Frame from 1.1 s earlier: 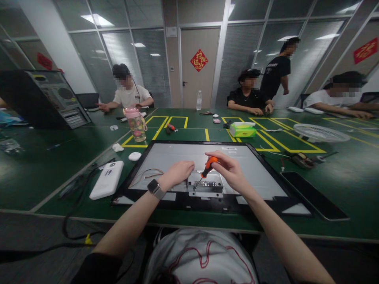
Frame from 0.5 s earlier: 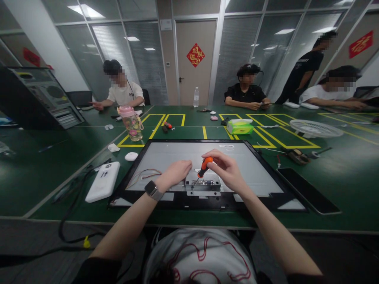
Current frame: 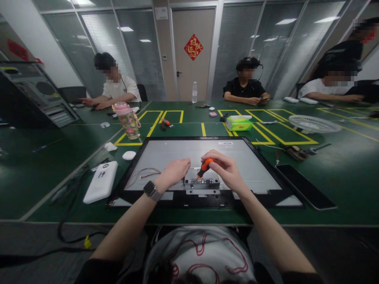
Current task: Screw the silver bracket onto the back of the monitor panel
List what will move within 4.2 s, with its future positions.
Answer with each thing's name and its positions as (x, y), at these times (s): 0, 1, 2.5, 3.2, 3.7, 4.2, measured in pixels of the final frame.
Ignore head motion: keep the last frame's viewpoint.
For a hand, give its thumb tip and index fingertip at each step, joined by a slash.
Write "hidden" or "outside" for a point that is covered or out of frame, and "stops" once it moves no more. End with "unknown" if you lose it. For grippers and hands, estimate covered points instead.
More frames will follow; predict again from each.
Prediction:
right hand: (209, 163)/(202, 160) (203, 162)/(199, 154) (206, 160)/(200, 153) (208, 162)/(200, 154) (208, 161)/(202, 149) (205, 164)/(201, 153)

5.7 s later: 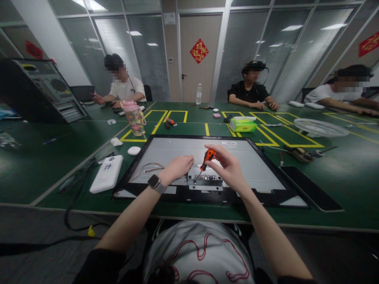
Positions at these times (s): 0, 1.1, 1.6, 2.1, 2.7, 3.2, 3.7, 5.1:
orange and black screwdriver: (204, 165) (205, 162) (242, 166) (236, 166) hidden hidden hidden (237, 168)
silver metal bracket: (205, 178) (205, 178) (205, 178) (205, 178) (205, 177) (205, 170) (205, 168) (206, 177)
left hand: (194, 161)/(192, 166) (194, 161)/(193, 165) (192, 161)/(192, 166) (196, 167)/(193, 166) (191, 182)/(194, 166) (190, 173)/(195, 160) (191, 172)/(195, 159) (189, 181)/(193, 186)
right hand: (207, 162)/(204, 147) (207, 163)/(208, 147) (243, 169)/(248, 169) (229, 172)/(226, 166) (221, 183)/(216, 168) (220, 174)/(218, 164) (219, 174)/(217, 164) (236, 166)/(234, 160)

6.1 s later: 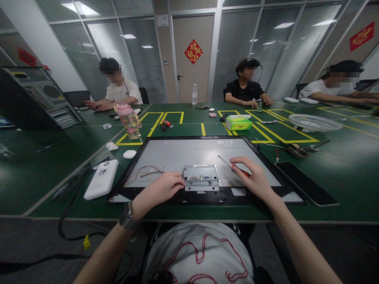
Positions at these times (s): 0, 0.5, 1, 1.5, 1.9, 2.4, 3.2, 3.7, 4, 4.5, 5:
orange and black screwdriver: (232, 167) (235, 167) (235, 168) (235, 168) (235, 167) (235, 168) (234, 167) (234, 167) (234, 167) (234, 165) (198, 138)
left hand: (182, 184)/(186, 189) (180, 181)/(182, 186) (187, 179)/(190, 183) (189, 184)/(193, 186) (190, 183)/(191, 187) (189, 184)/(186, 189) (196, 183)/(202, 183) (208, 190)/(211, 187) (208, 188)/(211, 187) (214, 181)/(220, 165) (189, 128)/(192, 130)
right hand: (234, 167)/(231, 164) (234, 167)/(230, 165) (234, 167)/(230, 165) (235, 167)/(230, 164) (235, 167)/(230, 165) (234, 168)/(230, 166) (235, 167)/(232, 168) (237, 167)/(234, 168) (235, 169)/(233, 167) (241, 157)/(238, 155) (209, 175)/(211, 177)

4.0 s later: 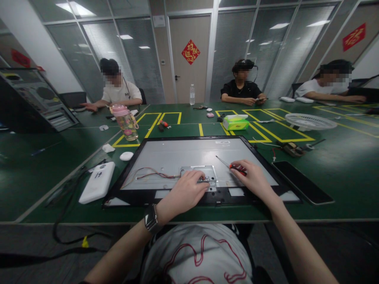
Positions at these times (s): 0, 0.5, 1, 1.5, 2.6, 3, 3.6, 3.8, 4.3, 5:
orange and black screwdriver: (232, 167) (232, 165) (195, 139) (200, 159) (207, 166) (211, 163) (205, 163) stops
left hand: (206, 188)/(209, 187) (211, 182)/(217, 165) (186, 129)/(189, 131) (201, 147)/(200, 147) (210, 154)/(215, 152) (218, 151)/(222, 150) (205, 148)/(213, 146) (204, 149)/(208, 146) (210, 151)/(212, 150) (204, 148)/(212, 144)
right hand: (232, 169)/(231, 167) (238, 157)/(235, 155) (206, 176)/(208, 178) (211, 185)/(216, 176) (215, 184)/(210, 169) (214, 185)/(211, 171) (215, 185)/(209, 168) stops

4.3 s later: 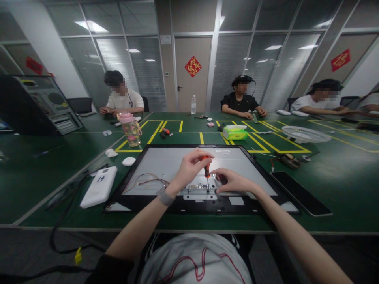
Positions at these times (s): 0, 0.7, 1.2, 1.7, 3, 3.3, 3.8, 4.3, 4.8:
left hand: (212, 159)/(213, 158) (206, 155)/(213, 152) (209, 158)/(208, 155) (209, 157)/(212, 157) (204, 153)/(212, 152) (211, 159)/(214, 158) (211, 159)/(214, 158) (206, 156)/(213, 153) (210, 159)/(213, 160)

